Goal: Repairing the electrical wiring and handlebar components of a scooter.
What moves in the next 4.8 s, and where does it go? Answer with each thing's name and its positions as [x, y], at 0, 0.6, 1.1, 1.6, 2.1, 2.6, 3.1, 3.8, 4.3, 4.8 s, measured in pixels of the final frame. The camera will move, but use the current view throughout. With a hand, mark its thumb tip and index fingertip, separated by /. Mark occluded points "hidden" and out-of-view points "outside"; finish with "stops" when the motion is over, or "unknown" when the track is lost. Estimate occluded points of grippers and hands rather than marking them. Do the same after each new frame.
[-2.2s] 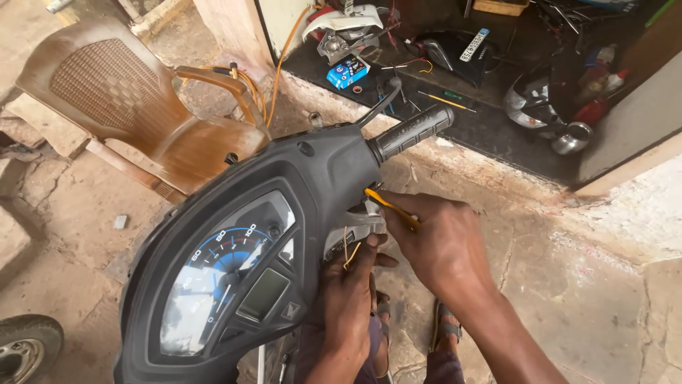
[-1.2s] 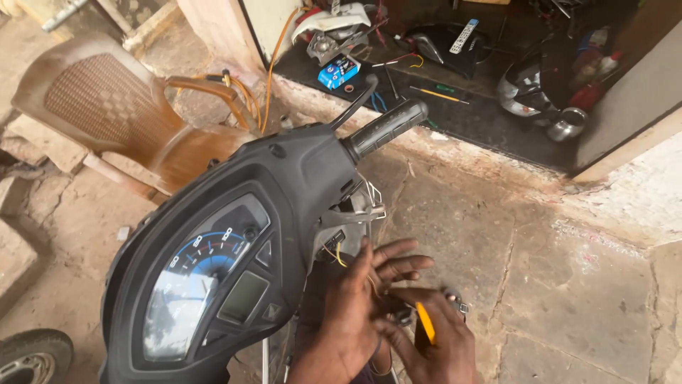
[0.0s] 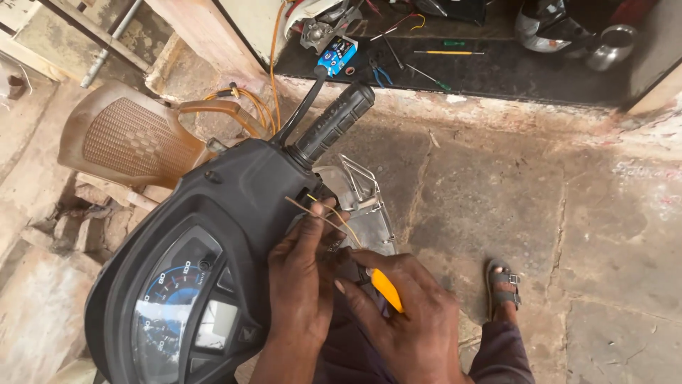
yellow utility knife: [385, 289] [353, 304] [322, 259] [362, 258] [336, 212] [351, 195] [354, 190] [345, 171] [339, 172] [339, 169]
small black switch with yellow wires: [353, 267] [344, 259] [322, 226] [336, 242] [323, 220] [321, 207] [319, 192] [307, 192] [308, 195] [303, 190]
left hand: [314, 211]/[331, 206] [304, 212]/[323, 196] [295, 202]/[314, 190] [314, 219]/[318, 207] [292, 214]/[300, 202] [180, 146]/[191, 127] [244, 172]/[269, 146] [208, 138]/[247, 120] [303, 215]/[255, 120] [299, 209]/[253, 120]
right hand: [344, 287]/[358, 253] [339, 305]/[336, 262] [317, 266]/[314, 228] [337, 270]/[354, 234] [309, 241]/[327, 201] [301, 226]/[329, 195] [302, 194]/[324, 189] [298, 190]/[315, 197] [300, 186]/[315, 191] [306, 179]/[316, 192]

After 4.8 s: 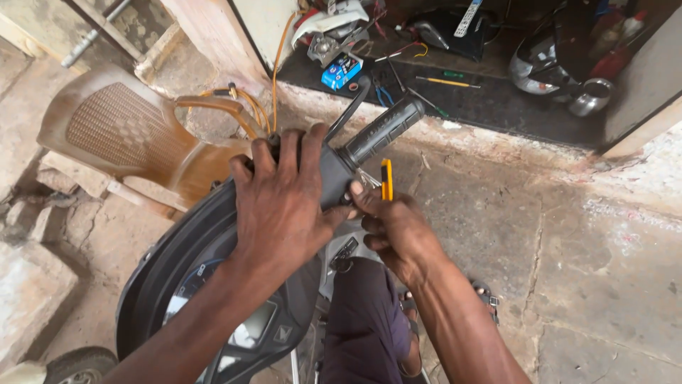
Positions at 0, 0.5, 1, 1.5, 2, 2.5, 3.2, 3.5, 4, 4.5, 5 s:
yellow utility knife: [387, 181] [387, 173] [373, 152] [363, 149] [358, 146] [357, 150] [349, 151] [349, 153] [364, 157] [352, 152] [425, 185]
left hand: [344, 217]/[315, 127] [341, 210]/[313, 125] [357, 218]/[282, 123] [357, 212]/[265, 129] [354, 214]/[269, 137] [352, 219]/[275, 134] [348, 216]/[271, 132] [336, 216]/[275, 135] [341, 219]/[281, 129] [336, 213]/[288, 138] [364, 211]/[286, 128]
right hand: [356, 188]/[360, 202] [355, 182]/[369, 198] [369, 199]/[353, 137] [363, 210]/[338, 137] [361, 209]/[337, 138] [358, 212]/[338, 137] [356, 209]/[341, 139] [358, 207]/[351, 141] [364, 207]/[340, 145] [355, 199]/[356, 140] [387, 194]/[394, 186]

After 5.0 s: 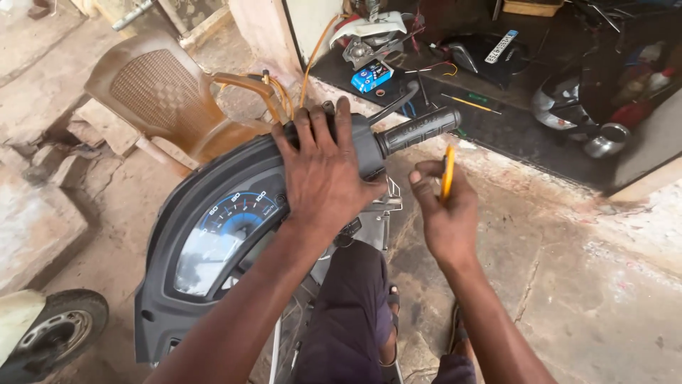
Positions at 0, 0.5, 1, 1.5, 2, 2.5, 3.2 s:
yellow utility knife: [448, 173] [468, 192] [460, 217] [476, 254] [473, 260] [414, 154] [451, 130]
left hand: [388, 187]/[337, 99] [389, 180]/[343, 105] [389, 187]/[344, 105] [375, 179]/[348, 100] [384, 176]/[342, 101] [374, 179]/[358, 99] [383, 180]/[347, 104]
right hand: [413, 174]/[419, 171] [437, 193]/[439, 191] [432, 217]/[433, 216] [452, 254]/[451, 252] [452, 258]/[451, 260] [393, 163]/[413, 111] [407, 156]/[420, 113]

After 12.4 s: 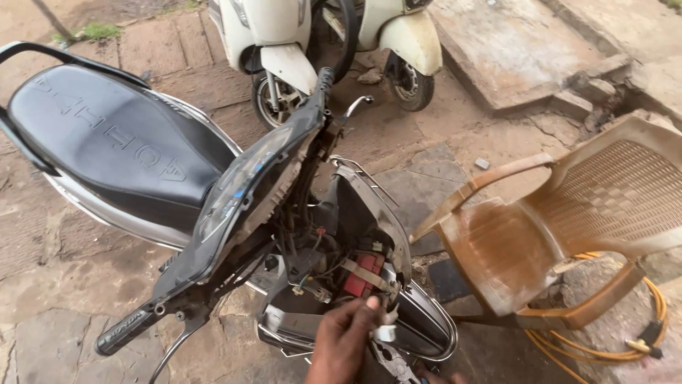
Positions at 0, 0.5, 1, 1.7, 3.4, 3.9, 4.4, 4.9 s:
blue-handled pliers: hidden hidden [415, 336] [407, 340] [493, 319] [483, 326] [472, 332] [462, 338]
red wire: hidden hidden [400, 298] [401, 306] [437, 296] [429, 277] [415, 290] [427, 323]
left hand: [376, 308]/[383, 321] [362, 294]/[372, 306] [377, 286]/[382, 293] [354, 272]/[394, 274] [447, 302]/[450, 288] [430, 283]/[435, 267] [408, 299]/[415, 283] [414, 322]/[421, 322]

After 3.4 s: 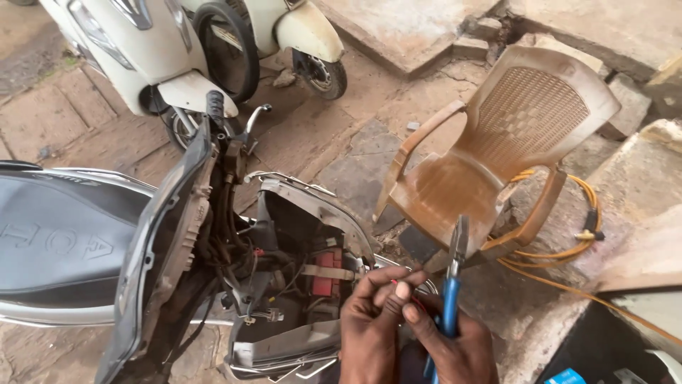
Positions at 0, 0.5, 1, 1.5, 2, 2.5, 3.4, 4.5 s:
blue-handled pliers: [452, 279] [446, 289] [439, 298] [433, 308] [428, 312] [354, 264] [410, 225] [376, 277]
red wire: [395, 282] [382, 268] [374, 286] [392, 312] hidden hidden [384, 273] [328, 321]
left hand: [401, 286]/[400, 271] [384, 274]/[384, 257] [370, 297]/[371, 280] [380, 317]/[388, 313] [371, 313]/[380, 318] [312, 245]/[326, 251] [313, 312]/[322, 340] [318, 306]/[336, 297]

